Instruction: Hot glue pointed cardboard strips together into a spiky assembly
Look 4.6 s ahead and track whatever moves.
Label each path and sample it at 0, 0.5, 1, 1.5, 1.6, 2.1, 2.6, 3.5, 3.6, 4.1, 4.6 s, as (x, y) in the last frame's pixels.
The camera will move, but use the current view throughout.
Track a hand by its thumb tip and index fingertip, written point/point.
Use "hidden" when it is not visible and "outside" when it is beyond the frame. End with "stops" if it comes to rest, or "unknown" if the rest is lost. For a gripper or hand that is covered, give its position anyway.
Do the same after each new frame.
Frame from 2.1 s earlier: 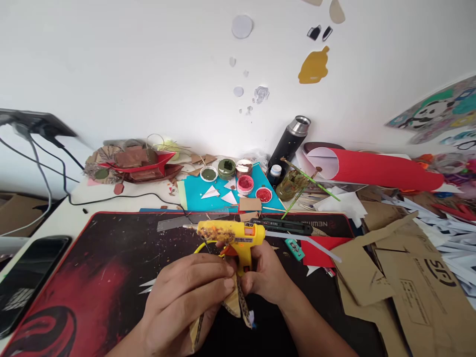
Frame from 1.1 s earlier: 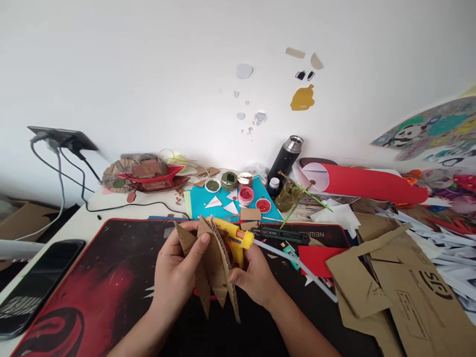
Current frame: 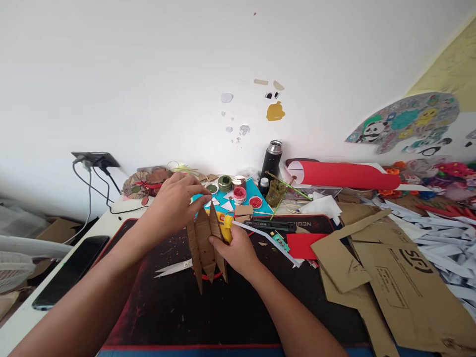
yellow hot glue gun: (226, 228) (224, 229) (232, 222) (234, 222) (234, 222) (240, 217) (236, 213) (240, 209) (238, 209) (231, 227) (226, 232)
assembly of pointed cardboard strips: (206, 245) (205, 245) (211, 237) (212, 235) (211, 235) (217, 230) (202, 231) (175, 212) (175, 213) (157, 214) (166, 218)
left hand: (210, 195)/(210, 199) (216, 200)/(210, 206) (133, 182)/(134, 197) (118, 206)/(110, 198) (136, 205)/(127, 192) (215, 220)/(219, 214) (209, 211)/(210, 210) (177, 214)/(191, 202) (178, 216)/(191, 205) (166, 222)/(179, 213) (172, 225)/(184, 218)
right hand: (210, 238)/(216, 233) (209, 238)/(215, 235) (216, 231)/(221, 231) (217, 229)/(221, 227) (217, 229)/(221, 227) (222, 223)/(225, 222) (227, 216)/(229, 225) (237, 208)/(232, 220) (236, 209)/(230, 221) (222, 235)/(231, 262) (216, 239)/(233, 270)

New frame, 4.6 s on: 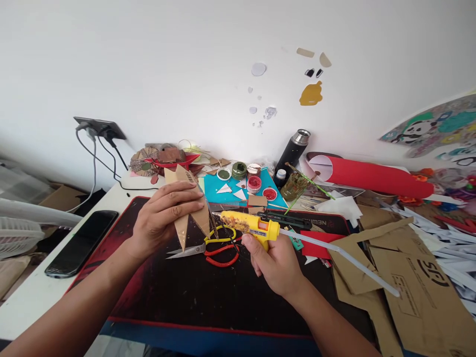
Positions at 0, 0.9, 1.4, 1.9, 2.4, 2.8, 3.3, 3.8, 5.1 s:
right hand: (242, 233)/(256, 266) (239, 232)/(256, 261) (237, 234)/(254, 263) (236, 236)/(253, 264) (233, 238)/(252, 261) (234, 240)/(250, 260) (234, 239)/(246, 257) (235, 242)/(250, 262) (235, 243)/(253, 271)

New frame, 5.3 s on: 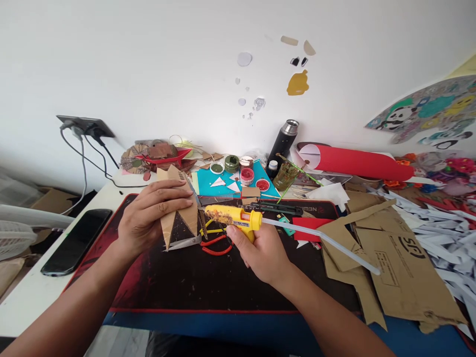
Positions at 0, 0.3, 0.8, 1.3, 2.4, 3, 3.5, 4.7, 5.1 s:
yellow hot glue gun: (235, 218) (235, 219) (235, 221) (236, 221) (235, 224) (236, 226) (235, 228) (236, 231) (237, 231)
assembly of pointed cardboard strips: (176, 202) (176, 202) (177, 203) (176, 202) (172, 201) (169, 198) (167, 196) (164, 194) (163, 194)
left hand: (183, 210)/(196, 201) (183, 210)/(196, 201) (184, 213)/(196, 202) (183, 213)/(195, 202) (181, 212)/(191, 200) (178, 207)/(193, 195) (178, 204)/(191, 193) (175, 201)/(188, 192) (173, 200)/(186, 192)
right hand: (227, 228)/(244, 252) (227, 228)/(244, 247) (226, 231)/(244, 250) (227, 232)/(243, 250) (227, 236)/(243, 253) (228, 238)/(244, 254) (228, 239)/(244, 257) (229, 243)/(240, 259) (230, 243)/(247, 261)

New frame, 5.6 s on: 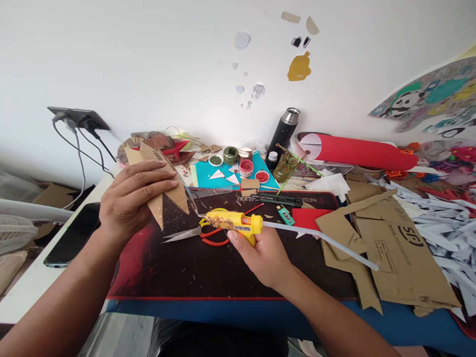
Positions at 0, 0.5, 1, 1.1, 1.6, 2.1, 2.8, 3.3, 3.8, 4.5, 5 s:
yellow hot glue gun: (235, 222) (239, 216) (232, 214) (233, 214) (234, 215) (243, 208) (259, 202) (254, 214) (254, 219) (253, 225) (251, 227)
assembly of pointed cardboard strips: (158, 182) (161, 187) (166, 193) (166, 193) (167, 193) (156, 185) (180, 239) (178, 247) (175, 250) stops
left hand: (168, 189)/(180, 181) (169, 192)/(183, 186) (173, 198)/(189, 193) (174, 199)/(191, 193) (174, 199)/(190, 195) (155, 178)/(156, 176) (200, 210)/(206, 202) (202, 214)/(209, 207) (202, 217)/(207, 218) (203, 223)/(211, 216) (202, 223)/(211, 216)
right hand: (228, 234)/(246, 251) (231, 225)/(241, 242) (225, 222)/(240, 245) (225, 223)/(243, 249) (226, 224)/(244, 247) (236, 213)/(235, 233) (250, 205)/(242, 221) (244, 220)/(243, 235) (245, 224)/(244, 239) (243, 230)/(247, 246) (241, 233)/(248, 249)

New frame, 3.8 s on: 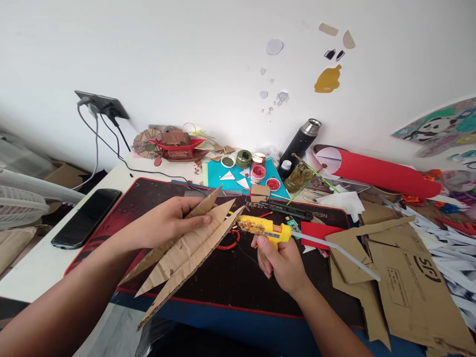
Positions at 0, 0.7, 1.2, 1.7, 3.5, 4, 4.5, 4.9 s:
assembly of pointed cardboard strips: (184, 251) (183, 252) (181, 252) (179, 254) hidden (176, 257) stops
right hand: (258, 234)/(253, 248) (254, 239)/(254, 255) (252, 242)/(255, 259) (252, 243)/(260, 265) (253, 240)/(260, 263) (253, 238)/(256, 261) (253, 236)/(251, 256) (253, 235)/(256, 256)

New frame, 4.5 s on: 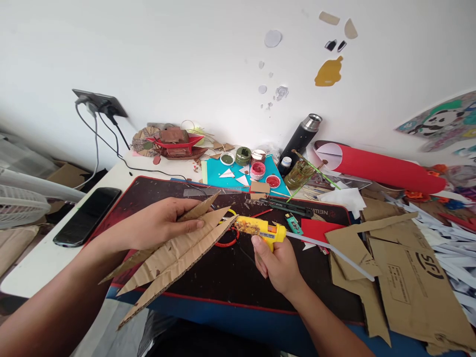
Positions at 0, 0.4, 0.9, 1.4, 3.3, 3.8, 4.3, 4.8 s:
right hand: (252, 234)/(250, 254) (252, 232)/(254, 254) (253, 231)/(258, 255) (255, 231)/(262, 258) (258, 227)/(251, 241) (257, 226)/(252, 241) (255, 225)/(251, 243) (254, 229)/(250, 245)

